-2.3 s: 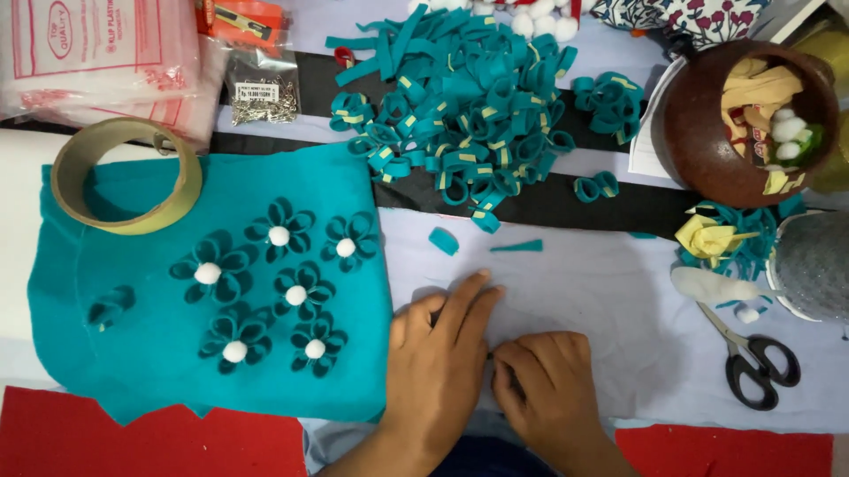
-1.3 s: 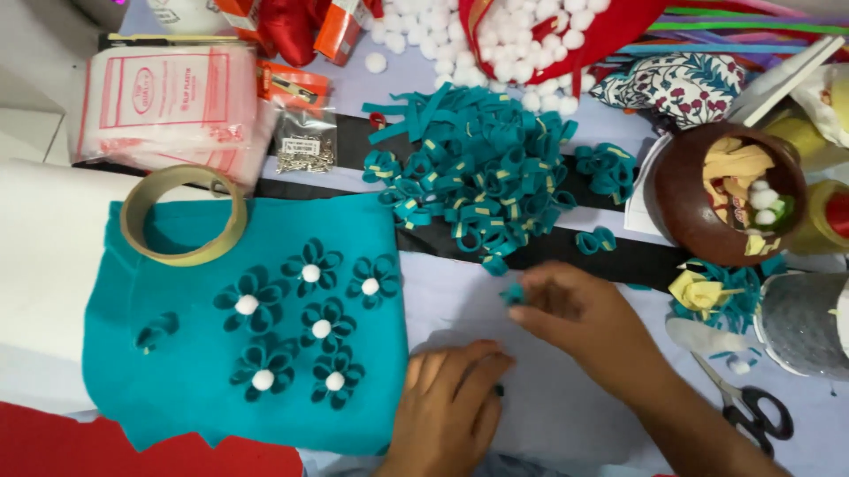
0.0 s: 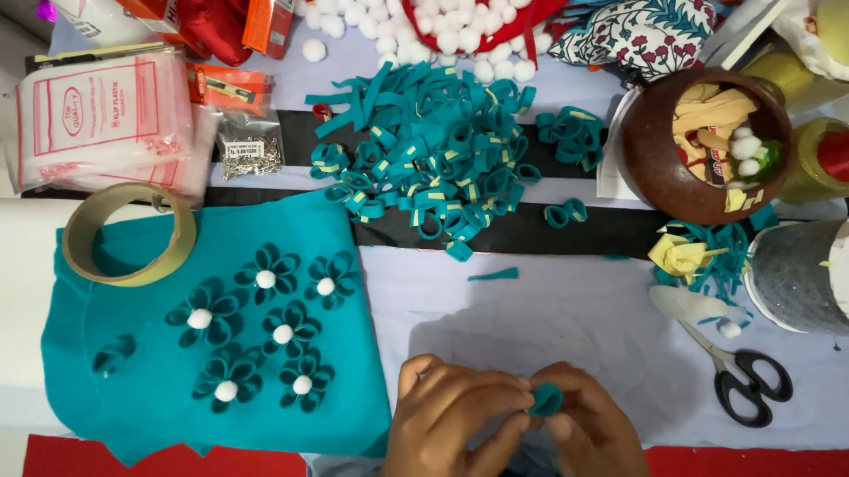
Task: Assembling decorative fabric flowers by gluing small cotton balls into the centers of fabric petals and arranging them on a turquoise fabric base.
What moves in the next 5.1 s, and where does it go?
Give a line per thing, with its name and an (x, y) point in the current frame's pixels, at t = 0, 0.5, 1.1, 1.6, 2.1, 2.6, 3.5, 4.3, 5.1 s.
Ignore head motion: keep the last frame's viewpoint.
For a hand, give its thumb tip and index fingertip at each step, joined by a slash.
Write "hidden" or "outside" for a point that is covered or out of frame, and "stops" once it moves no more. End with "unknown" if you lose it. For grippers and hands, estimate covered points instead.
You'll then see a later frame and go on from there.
turquoise felt petal loop: (545, 399) (556, 415) (535, 422) (547, 406) (538, 402) (531, 393) (507, 347) (518, 349) (520, 351)
left hand: (526, 409)/(526, 399) (532, 426)/(532, 408) (527, 410)/(517, 421) (530, 411)/(517, 392) (519, 394)/(516, 399) (505, 388)/(512, 391) (477, 371)/(485, 355) (512, 365)/(526, 319) (508, 353)/(520, 340)
right hand: (554, 407)/(530, 390) (554, 422)/(545, 397) (544, 423)/(527, 415) (551, 413)/(544, 392) (547, 412)/(546, 403) (546, 409)/(537, 397) (523, 369)/(510, 352) (550, 358)/(533, 341) (560, 353)/(546, 342)

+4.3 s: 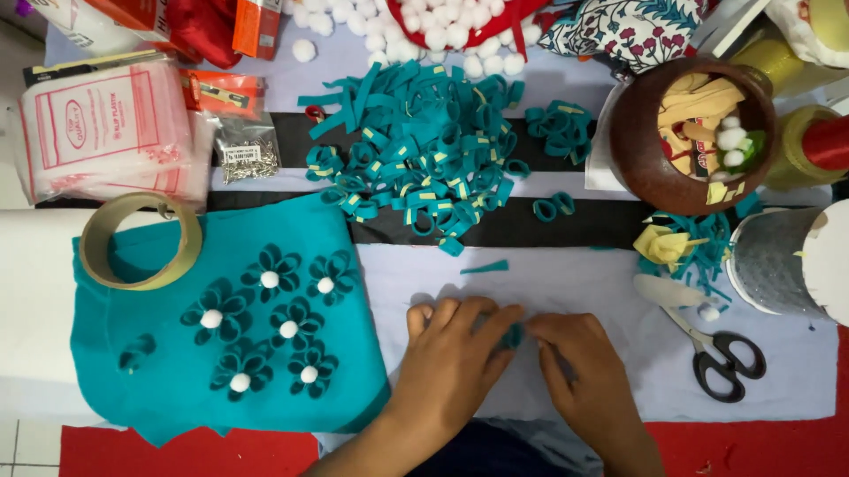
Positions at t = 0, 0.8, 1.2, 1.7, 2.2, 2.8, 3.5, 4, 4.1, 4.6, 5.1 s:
turquoise felt petal loop: (511, 337) (513, 338) (510, 323) (508, 321) (500, 318) (501, 326) stops
turquoise felt petal loop: hidden hidden hidden hidden hidden hidden hidden (509, 200) (517, 216) (503, 256) (525, 328)
turquoise felt petal loop: hidden hidden hidden hidden hidden hidden hidden (478, 216) (487, 240) (457, 267) (452, 299)
left hand: (506, 350)/(518, 308) (501, 340)/(512, 328) (494, 332)/(501, 324) (481, 328)/(500, 317) (486, 321)/(488, 317) (482, 319)/(482, 298) (488, 335)/(496, 321) (481, 334)/(491, 317) (480, 330)/(486, 311) (447, 282)/(457, 261) (500, 364)/(489, 349)
right hand: (542, 343)/(526, 328) (550, 339)/(538, 329) (546, 341)/(535, 328) (528, 337)/(513, 314) (530, 337)/(509, 315) (543, 321)/(536, 286) (442, 200)/(436, 196) (517, 206)/(519, 201) (528, 219)/(523, 223) (510, 264)/(504, 261) (545, 331)/(530, 330)

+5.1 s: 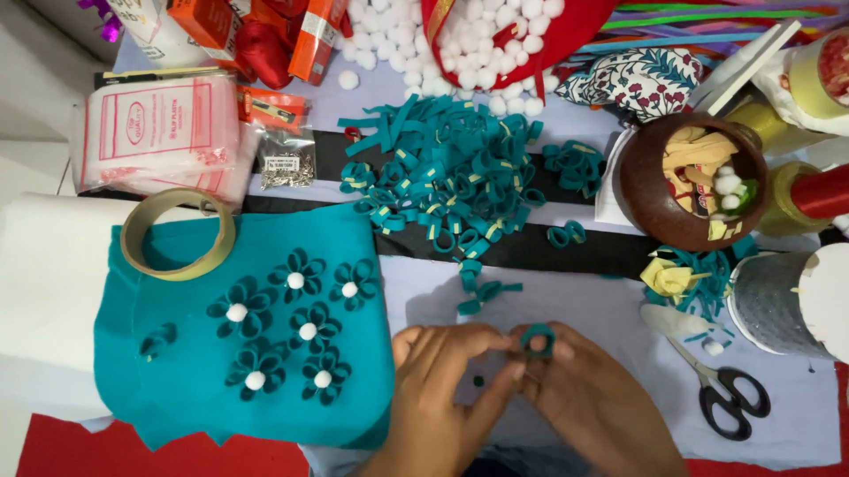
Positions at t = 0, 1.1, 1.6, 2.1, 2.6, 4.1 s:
turquoise felt petal loop: (537, 341) (557, 440) (548, 455) (549, 443) stops
left hand: (518, 363)/(508, 349) (534, 431)/(544, 429) (537, 430)/(540, 425) (535, 431)/(527, 433) (547, 441)/(538, 433) (544, 450)/(537, 439)
right hand: (556, 344)/(542, 342) (560, 446)/(548, 426) (557, 448)/(545, 441) (563, 433)/(553, 431) (558, 441)/(553, 436) (560, 461)/(556, 428)

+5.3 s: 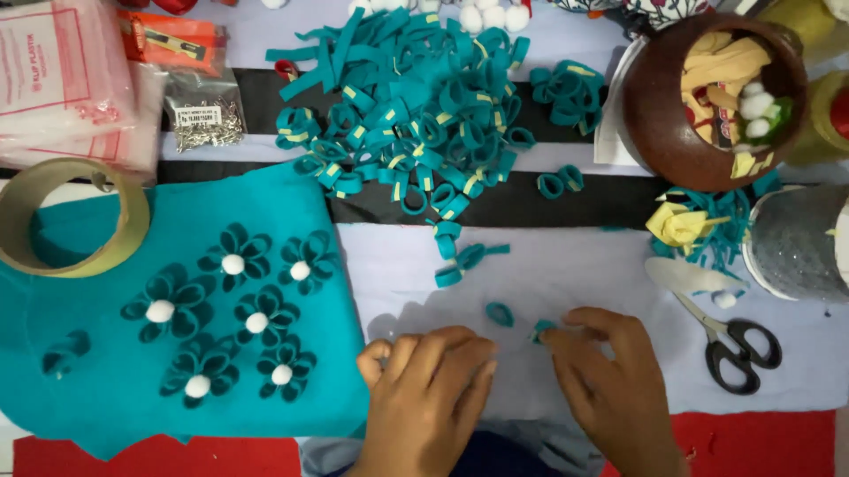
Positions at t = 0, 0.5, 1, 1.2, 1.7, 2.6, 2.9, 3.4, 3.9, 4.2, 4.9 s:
turquoise felt petal loop: (544, 330) (525, 314) (519, 315) (523, 317) (522, 321) (520, 320) (522, 320) (524, 321) stops
left hand: (489, 362)/(492, 347) (479, 321)/(494, 324) (496, 325)/(498, 301) (494, 333)/(497, 303) (505, 335)/(495, 299) (511, 337)/(492, 297) (513, 336)/(496, 308) (514, 335)/(497, 307) (516, 340)/(501, 303) (518, 335)/(507, 299) (510, 330)/(504, 301)
right hand: (556, 349)/(545, 334) (537, 343)/(530, 327) (530, 348)/(529, 332) (545, 347)/(541, 319) (533, 341)/(528, 313) (531, 344)/(522, 309) (546, 340)/(543, 319) (542, 342)/(537, 322) (543, 342)/(543, 323) (545, 347)/(548, 333) (541, 346)/(538, 322)

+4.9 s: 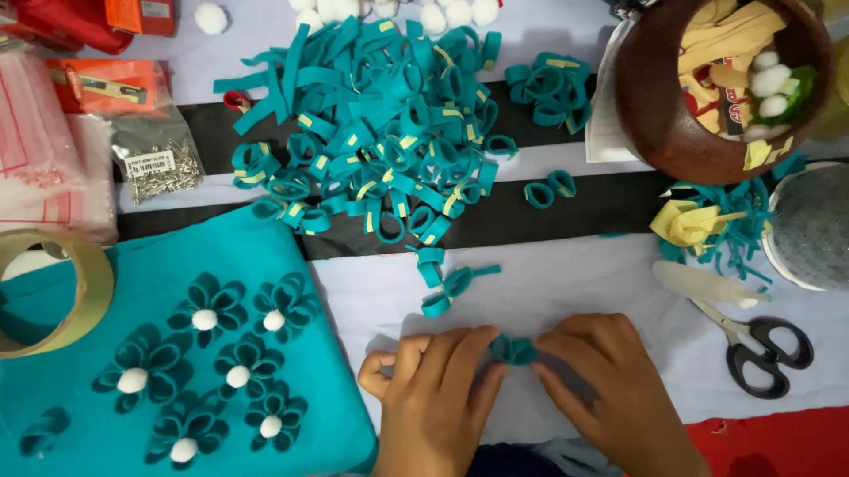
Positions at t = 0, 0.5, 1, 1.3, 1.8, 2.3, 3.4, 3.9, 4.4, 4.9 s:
turquoise felt petal loop: hidden hidden hidden hidden hidden (429, 244) (515, 431) (519, 426) (506, 447) (511, 382)
left hand: (502, 361)/(493, 330) (504, 366)/(490, 327) (433, 405)/(424, 392) (431, 405)/(428, 385) (435, 397)/(433, 377) (433, 393)/(434, 377) (507, 452)/(501, 435) outside/(487, 422) (499, 451)/(495, 416) (462, 413)/(463, 391)
right hand: (540, 369)/(536, 343) (543, 373)/(545, 337) (579, 349)/(582, 363) (515, 277)/(501, 238) (429, 220)/(447, 247) (452, 254)/(445, 256) (522, 430)/(523, 431) (535, 427)/(530, 428) (515, 449)/(513, 458) (529, 406)/(517, 389)

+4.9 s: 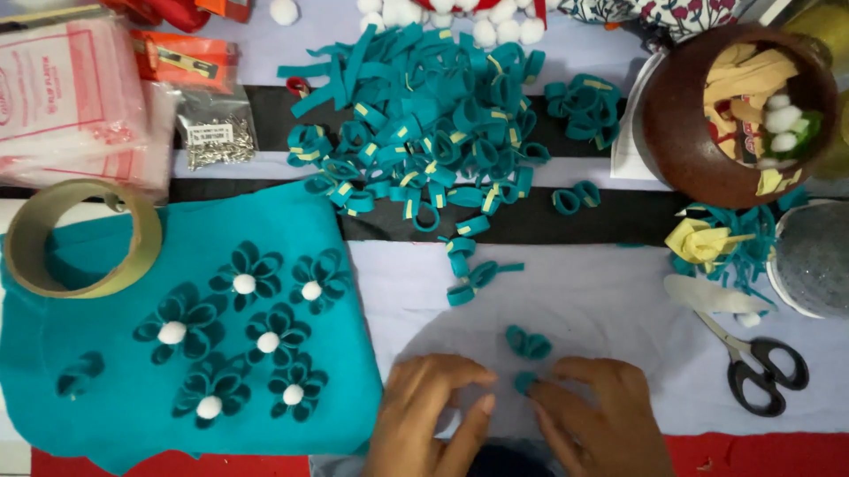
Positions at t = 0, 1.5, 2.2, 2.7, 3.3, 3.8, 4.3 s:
turquoise felt petal loop: (517, 339) (517, 339) (517, 339) (522, 342) (505, 362) stops
turquoise felt petal loop: (525, 383) (516, 357) (507, 355) (506, 357) (493, 373) hidden hidden
left hand: (489, 399)/(491, 379) (510, 373)/(502, 352) (512, 367)/(498, 342) (517, 374)/(506, 336) (509, 378)/(498, 348) (511, 423)/(498, 365) (477, 417)/(483, 389)
right hand: (541, 408)/(531, 390) (590, 377)/(576, 370) (584, 377)/(574, 369) (582, 377)/(573, 365) (538, 330)/(539, 326) (596, 224)/(566, 219) (570, 231)/(573, 221)

